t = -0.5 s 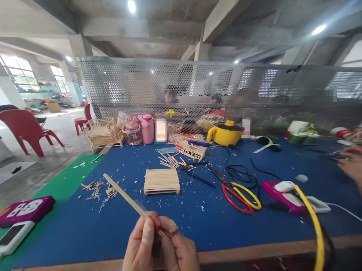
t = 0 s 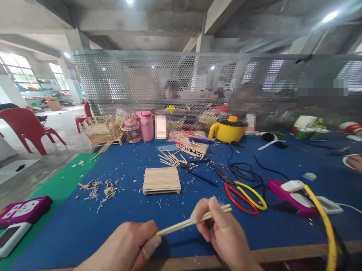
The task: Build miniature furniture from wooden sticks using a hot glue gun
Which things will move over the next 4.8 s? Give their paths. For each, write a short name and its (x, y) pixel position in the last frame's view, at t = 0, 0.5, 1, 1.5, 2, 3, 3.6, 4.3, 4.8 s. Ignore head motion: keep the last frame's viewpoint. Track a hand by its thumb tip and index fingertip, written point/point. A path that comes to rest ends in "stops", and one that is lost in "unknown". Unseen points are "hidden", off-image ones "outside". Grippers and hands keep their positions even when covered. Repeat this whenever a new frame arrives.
long wooden stick: (193, 220) (209, 186) (184, 161) (187, 167) (166, 186) (167, 192) (164, 184) (165, 166) (164, 171)
long wooden stick: (193, 223) (210, 189) (185, 163) (185, 182) stops
slatted wooden stick platform: (162, 181) (162, 181) (162, 181) (162, 181) (162, 181) (161, 179) (160, 177) (159, 172) (159, 176)
red and clear plastic wrapper: (147, 194) (140, 170) (134, 153) (142, 153) (167, 145) stops
right hand: (210, 197)/(194, 224) (227, 169)/(215, 187) (183, 162)/(179, 164) (189, 175)/(182, 167) (185, 183)/(185, 185) (186, 190)/(185, 191) (185, 183)/(184, 183) (180, 171)/(178, 174) (178, 174)/(177, 179)

